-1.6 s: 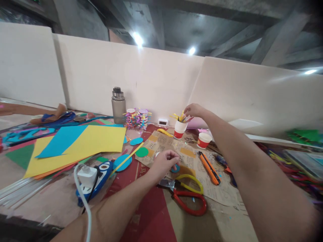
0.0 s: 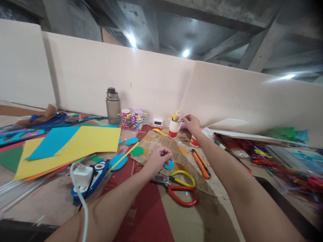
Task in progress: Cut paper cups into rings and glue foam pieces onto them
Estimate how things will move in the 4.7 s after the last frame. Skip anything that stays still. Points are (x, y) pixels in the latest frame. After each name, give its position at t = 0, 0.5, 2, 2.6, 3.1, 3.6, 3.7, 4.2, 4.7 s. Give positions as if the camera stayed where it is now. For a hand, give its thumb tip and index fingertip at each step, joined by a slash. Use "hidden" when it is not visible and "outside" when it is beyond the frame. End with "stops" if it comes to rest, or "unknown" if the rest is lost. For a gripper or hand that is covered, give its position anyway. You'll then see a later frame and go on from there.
white cut cup bottom: hidden hidden (159, 153) (165, 145) (172, 153) (175, 151) stops
cup ring with purple foam top: hidden hidden hidden hidden (167, 152) (169, 151) (169, 151) (165, 149) (160, 158)
left hand: (174, 154)/(171, 156) (174, 154)/(171, 155) (160, 162)/(162, 148) (169, 151)/(166, 143) (174, 164)/(176, 147) (179, 165)/(176, 144) (179, 163)/(175, 144) (175, 160)/(171, 147) (166, 157)/(164, 145)
right hand: (184, 119)/(182, 119) (182, 125)/(183, 120) (175, 160)/(177, 154) (173, 153)/(174, 151) (174, 153)/(172, 154) (178, 151)/(174, 153) (178, 151)/(174, 150) (175, 154)/(176, 156) (177, 149)/(179, 150)

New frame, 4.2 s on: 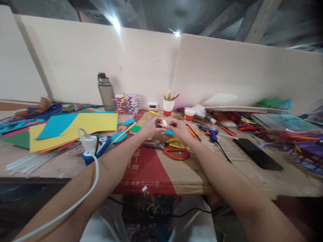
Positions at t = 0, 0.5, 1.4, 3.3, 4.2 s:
white cut cup bottom: (165, 124) (165, 121) (147, 109) (147, 119) (146, 125)
cup ring with purple foam top: (158, 124) (155, 133) stops
left hand: (168, 131)/(163, 122) (159, 130)/(157, 122) (152, 106)/(150, 107) (151, 121)/(147, 116) (151, 129)/(146, 124)
right hand: (167, 126)/(168, 128) (168, 121)/(170, 121) (167, 125)/(168, 127) unknown

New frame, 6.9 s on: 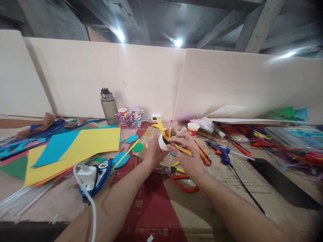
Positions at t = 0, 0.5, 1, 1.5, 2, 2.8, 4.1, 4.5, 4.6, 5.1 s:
bunch of yellow strips: (169, 138) (171, 137) (181, 136) (194, 126) (204, 121) (183, 144) stops
pink pen: hidden hidden hidden (171, 140) (172, 139) (168, 138) (200, 126) hidden hidden hidden
white pen: hidden hidden hidden hidden (173, 143) (171, 141) (197, 127) stops
small purple piece: hidden hidden hidden hidden hidden hidden (161, 145) (172, 161) (172, 166) (176, 171)
left hand: (170, 147)/(168, 133) (173, 149)/(167, 130) (172, 149)/(165, 133) (171, 149)/(165, 130) (170, 147)/(165, 132) (167, 145)/(160, 129) (160, 140)/(161, 128) (163, 144)/(173, 140) (164, 145)/(174, 141) (158, 139)/(162, 127)
right hand: (169, 146)/(168, 141) (174, 143)/(173, 141) (180, 138)/(180, 138) (197, 129)/(194, 128) (205, 120)/(206, 122) unknown

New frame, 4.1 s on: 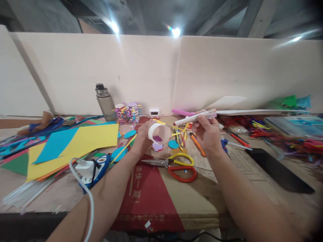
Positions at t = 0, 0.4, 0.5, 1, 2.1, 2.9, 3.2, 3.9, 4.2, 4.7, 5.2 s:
tall stack of red and white paper cups: (158, 133) (165, 140) (164, 140) (159, 132) (152, 125) (155, 127) (157, 127) (162, 129) (164, 131) (161, 129) (160, 129)
red pencil: hidden hidden hidden hidden hidden (189, 124) (192, 116) (163, 120) hidden hidden hidden
pink pen: (194, 118) hidden hidden hidden (156, 115) (153, 122) (157, 121) (162, 124) (166, 126) (183, 116) (182, 120)
white pen: (192, 119) (191, 119) (191, 119) (191, 120) (152, 117) (151, 121) (154, 121) (160, 120) stops
small purple piece: (157, 138) (169, 154) (169, 158) (173, 163) stops
left hand: (157, 134)/(158, 122) (160, 138)/(170, 133) (160, 138)/(170, 134) (154, 133)/(158, 121) (162, 135)/(154, 124) (165, 138)/(156, 125) (165, 139)/(159, 126) (170, 141)/(162, 126) (170, 143)/(163, 128) (168, 141)/(162, 128) (167, 141)/(162, 129)
right hand: (197, 116)/(198, 119) (194, 117)/(196, 118) (194, 116)/(196, 118) (194, 116)/(198, 119) (183, 130)/(183, 131) (182, 127)/(182, 122) (186, 117)/(184, 117) (169, 124)/(169, 120) (167, 125)/(168, 123) (197, 111)/(197, 114) (193, 115)/(193, 114)

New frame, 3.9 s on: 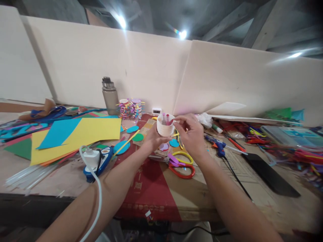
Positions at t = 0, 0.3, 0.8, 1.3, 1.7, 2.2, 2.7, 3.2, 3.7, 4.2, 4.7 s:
tall stack of red and white paper cups: (165, 126) (167, 129) (164, 126) (164, 126) (163, 125) (162, 125) (162, 125) (161, 125) (160, 124) (158, 123) (163, 119)
bunch of yellow strips: (179, 138) (179, 138) (179, 138) (179, 138) (179, 138) (179, 138) (179, 138) (182, 133) (181, 133) (182, 130) (187, 121)
pink pen: (168, 121) (172, 123) (189, 116) (188, 120) (189, 119) (187, 121) (188, 129) (193, 154) stops
white pen: (164, 118) (164, 119) (165, 120) (164, 118) (163, 117) (162, 118) (161, 117) (160, 117) (159, 116) (154, 116) (162, 110)
right hand: (176, 122)/(176, 118) (172, 123)/(173, 121) (201, 112)/(201, 115) (198, 115)/(197, 115) (197, 115)/(197, 113) (196, 115)/(195, 116) (194, 117)/(190, 118) (191, 143)/(192, 144) (184, 130)/(187, 133) (184, 132)/(185, 131) (188, 123)/(185, 122)

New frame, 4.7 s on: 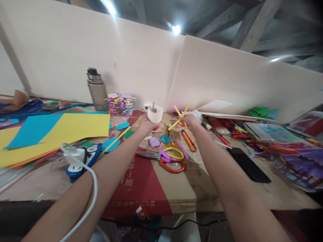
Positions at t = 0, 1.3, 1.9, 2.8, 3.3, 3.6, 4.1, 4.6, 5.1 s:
bunch of yellow strips: (179, 118) (177, 125) (172, 127) (172, 132) (171, 129) (170, 129) (170, 131) (168, 135) (168, 137)
left hand: (160, 125)/(156, 117) (157, 125)/(149, 117) (174, 132)/(174, 136) (172, 129)/(177, 131) (174, 130)/(175, 132) (168, 130)/(174, 131) (171, 128)/(177, 134) (174, 137)/(175, 136) (171, 132)/(175, 133)
right hand: (179, 120)/(177, 119) (176, 122)/(174, 123) (168, 122)/(169, 126) (170, 121)/(166, 122) (169, 124)/(173, 128) (170, 125)/(173, 128) (168, 128)/(172, 130) (170, 127)/(175, 130) (172, 127)/(172, 127)

